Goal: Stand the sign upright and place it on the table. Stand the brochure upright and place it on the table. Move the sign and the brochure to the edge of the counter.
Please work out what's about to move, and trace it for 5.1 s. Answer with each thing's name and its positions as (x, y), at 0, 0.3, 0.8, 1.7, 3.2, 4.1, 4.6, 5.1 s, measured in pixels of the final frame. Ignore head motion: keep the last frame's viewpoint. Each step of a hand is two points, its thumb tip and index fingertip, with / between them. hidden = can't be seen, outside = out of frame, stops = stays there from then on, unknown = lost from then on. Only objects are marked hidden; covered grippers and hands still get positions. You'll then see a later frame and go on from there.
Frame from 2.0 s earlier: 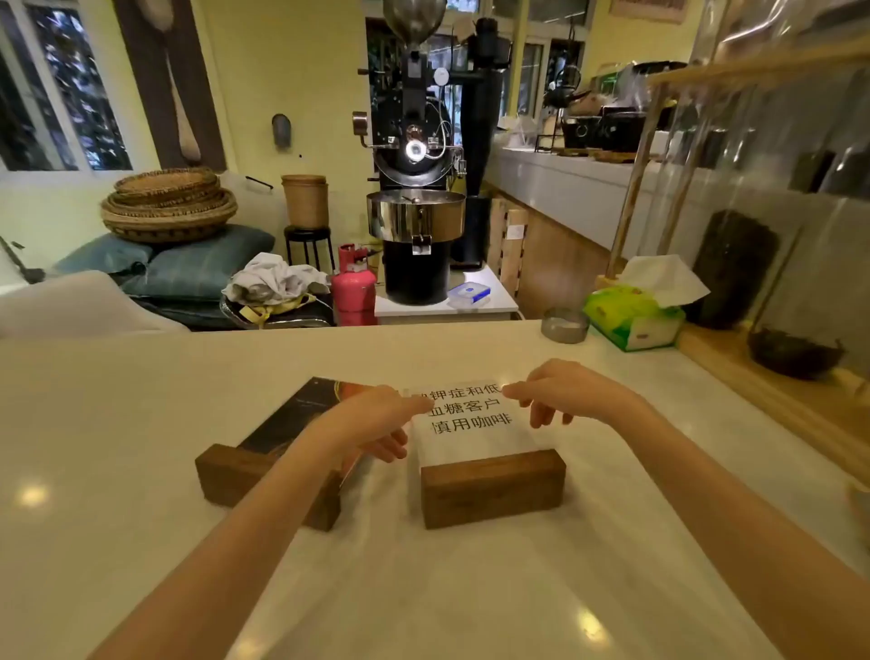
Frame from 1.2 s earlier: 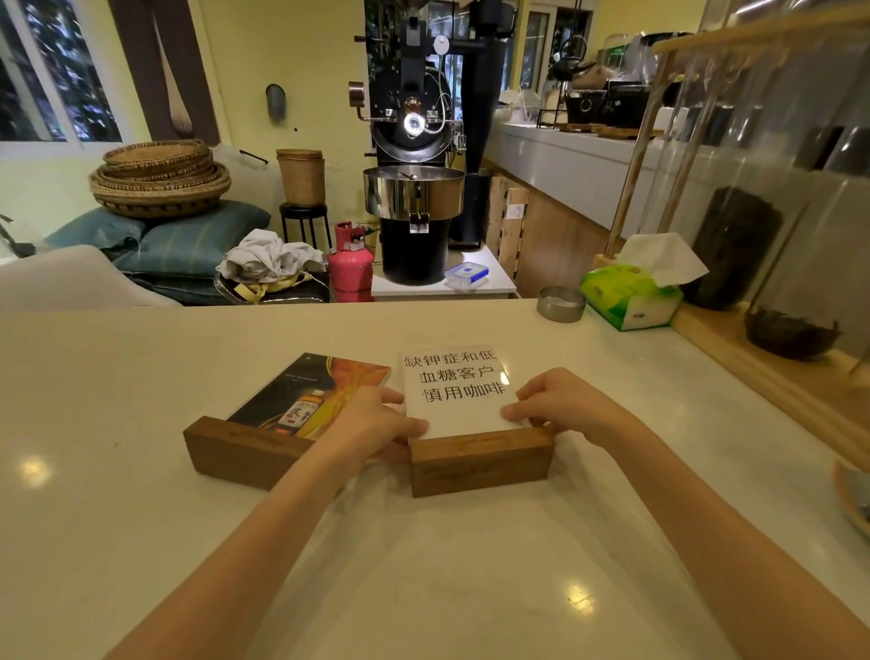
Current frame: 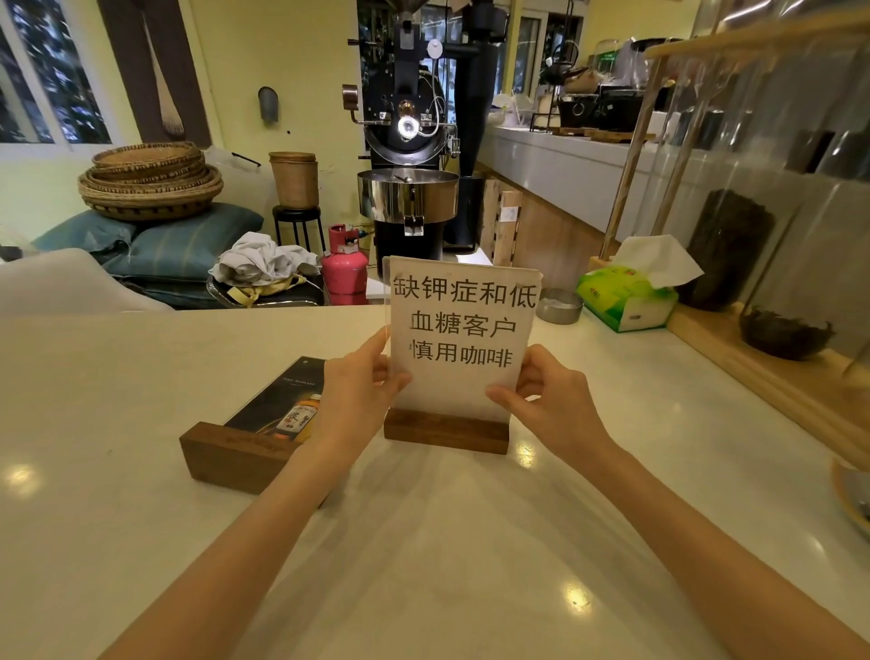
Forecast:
white Chinese text sign with wooden base: (458, 352) (459, 354) (459, 355) (459, 355) (459, 355) (506, 352) (611, 348) (731, 352)
black and orange brochure with wooden base: (275, 423) (275, 423) (275, 423) (281, 382) (294, 365) (352, 348) (486, 318) (602, 306)
left hand: (411, 370)/(395, 317) (416, 364)/(400, 328) (280, 354)/(282, 342) (259, 396)/(242, 349) (308, 406)/(236, 302) (366, 404)/(322, 319) (487, 373)/(455, 285) (592, 356)/(571, 283)
right hand: (486, 386)/(502, 354) (489, 385)/(526, 411) (346, 419)/(350, 435) (323, 407)/(331, 398) (476, 400)/(499, 378) (542, 397)/(543, 362) (647, 395)/(643, 359) (759, 402)/(758, 368)

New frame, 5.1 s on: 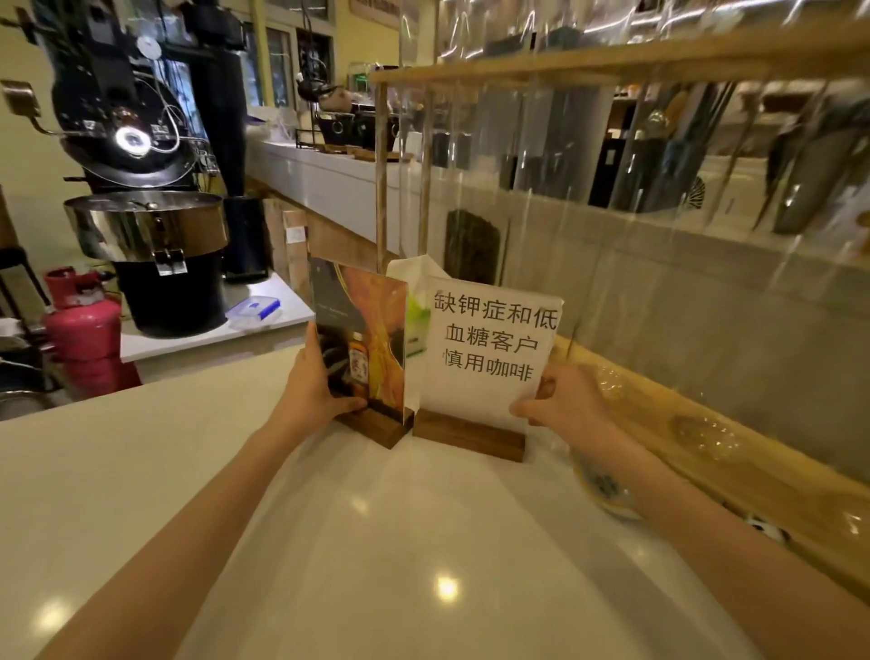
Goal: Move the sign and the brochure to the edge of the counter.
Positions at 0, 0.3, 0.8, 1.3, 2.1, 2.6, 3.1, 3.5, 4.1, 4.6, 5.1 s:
white Chinese text sign with wooden base: (485, 369) (519, 360) (552, 358) stops
black and orange brochure with wooden base: (363, 350) (412, 334) (462, 319) (469, 319) (470, 314) (478, 310) stops
left hand: (370, 403)/(333, 327) (414, 381)/(373, 304) (459, 366)/(429, 288) (467, 362)/(440, 302) (463, 369)/(457, 367) (474, 366)/(470, 365) (477, 363)/(472, 368) (494, 372)/(499, 376) (526, 407)/(525, 402) stops
right hand: (513, 413)/(506, 380) (542, 406)/(544, 382) (575, 401)/(573, 370) (571, 388)/(584, 347) (482, 262)/(495, 271) (492, 258)/(495, 265) (496, 255)/(498, 262) (510, 250)/(529, 257) (551, 279)/(552, 278) stops

